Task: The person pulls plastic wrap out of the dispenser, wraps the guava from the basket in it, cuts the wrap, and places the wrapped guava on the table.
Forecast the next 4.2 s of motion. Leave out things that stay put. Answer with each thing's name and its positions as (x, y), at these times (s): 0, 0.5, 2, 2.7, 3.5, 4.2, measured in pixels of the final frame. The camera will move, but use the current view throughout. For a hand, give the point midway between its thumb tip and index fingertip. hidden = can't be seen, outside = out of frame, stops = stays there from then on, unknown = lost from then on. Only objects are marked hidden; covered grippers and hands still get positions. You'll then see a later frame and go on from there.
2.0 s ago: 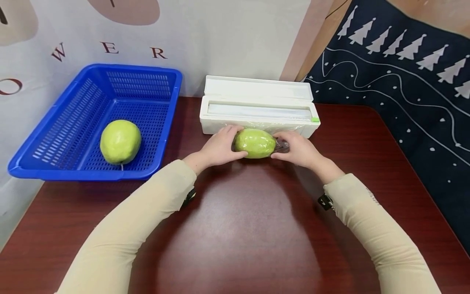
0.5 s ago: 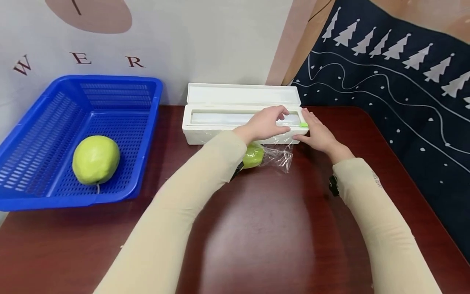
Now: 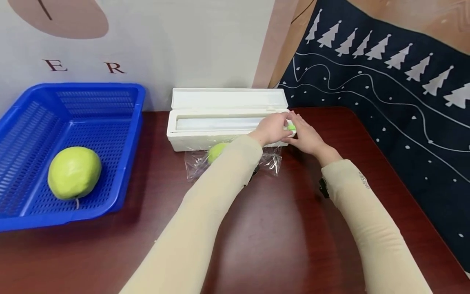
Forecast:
left hand: (285, 125) (285, 128) (261, 130) (240, 131) (234, 132) (231, 132)

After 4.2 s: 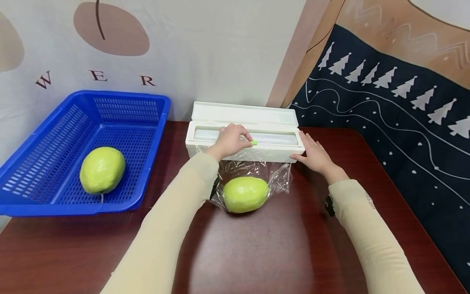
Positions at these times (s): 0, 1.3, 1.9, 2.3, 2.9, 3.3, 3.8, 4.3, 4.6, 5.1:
left hand: (246, 143) (210, 141) (198, 140) (196, 140) (193, 140) (193, 141) (191, 141) (187, 141) (193, 135) (234, 179)

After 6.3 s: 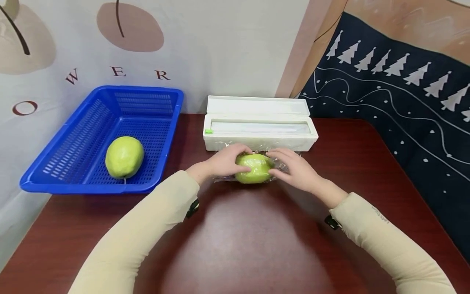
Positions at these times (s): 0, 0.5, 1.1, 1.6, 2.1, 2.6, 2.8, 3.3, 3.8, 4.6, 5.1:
green guava: (254, 168) (253, 163) (252, 161) (252, 157) (252, 161) stops
sheet of clear plastic wrap: (257, 158) (254, 159) (252, 159) (252, 156) (252, 160) (254, 165) (255, 166) (254, 166) (254, 166) (251, 165) (251, 164)
left hand: (246, 162) (243, 153) (239, 163) (239, 153) (236, 155) (237, 158) (236, 158) (235, 158) (236, 154) (234, 149) (238, 161)
right hand: (260, 165) (256, 165) (255, 161) (254, 156) (256, 162) (258, 163) (264, 151) (271, 161) (262, 160) (254, 158) (255, 160)

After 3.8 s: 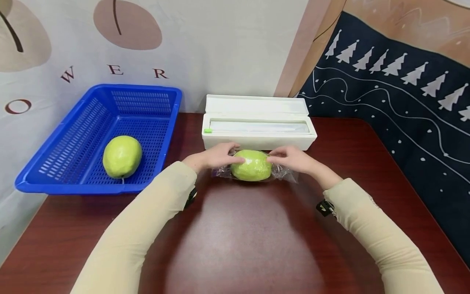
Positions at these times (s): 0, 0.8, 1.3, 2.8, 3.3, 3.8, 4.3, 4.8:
left hand: (236, 153) (233, 148) (237, 160) (241, 161) (238, 163) (249, 168) (248, 162) (247, 159)
right hand: (262, 159) (254, 157) (254, 160) (255, 160) (255, 165) (259, 162) (289, 159) (274, 156)

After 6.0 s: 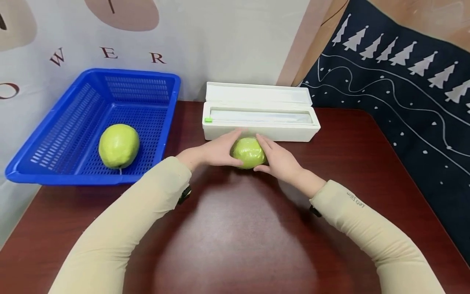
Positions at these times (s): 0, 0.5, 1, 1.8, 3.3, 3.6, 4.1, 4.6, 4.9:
green guava: (249, 153) (248, 153) (249, 152) (247, 152) (251, 157) (253, 161) (254, 164) stops
sheet of clear plastic wrap: (249, 153) (242, 153) (244, 152) (247, 152) (251, 157) (253, 161) (252, 165) stops
left hand: (238, 147) (204, 150) (219, 152) (226, 149) (233, 156) (235, 151) (233, 159) (236, 150) (239, 155)
right hand: (249, 152) (249, 151) (249, 151) (245, 152) (254, 159) (260, 156) (263, 151) (258, 156) (253, 156)

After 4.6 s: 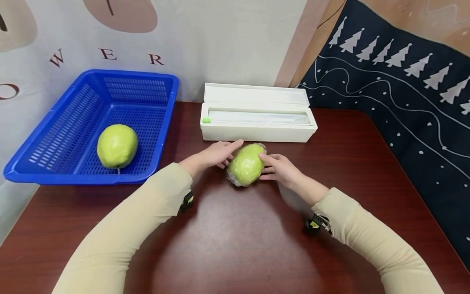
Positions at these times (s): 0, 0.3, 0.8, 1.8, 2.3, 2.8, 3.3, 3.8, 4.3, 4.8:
green guava: (248, 165) (247, 165) (279, 153) (334, 138) (326, 144) (322, 148) stops
sheet of clear plastic wrap: (247, 166) (247, 167) (279, 155) (334, 139) (326, 145) (322, 148) stops
left hand: (234, 151) (237, 155) (267, 148) (320, 142) (315, 151) (276, 141) (216, 115) (209, 121) (207, 116) (205, 108)
right hand: (255, 157) (250, 157) (282, 146) (337, 131) (330, 135) (326, 121) (307, 116) (297, 117) stops

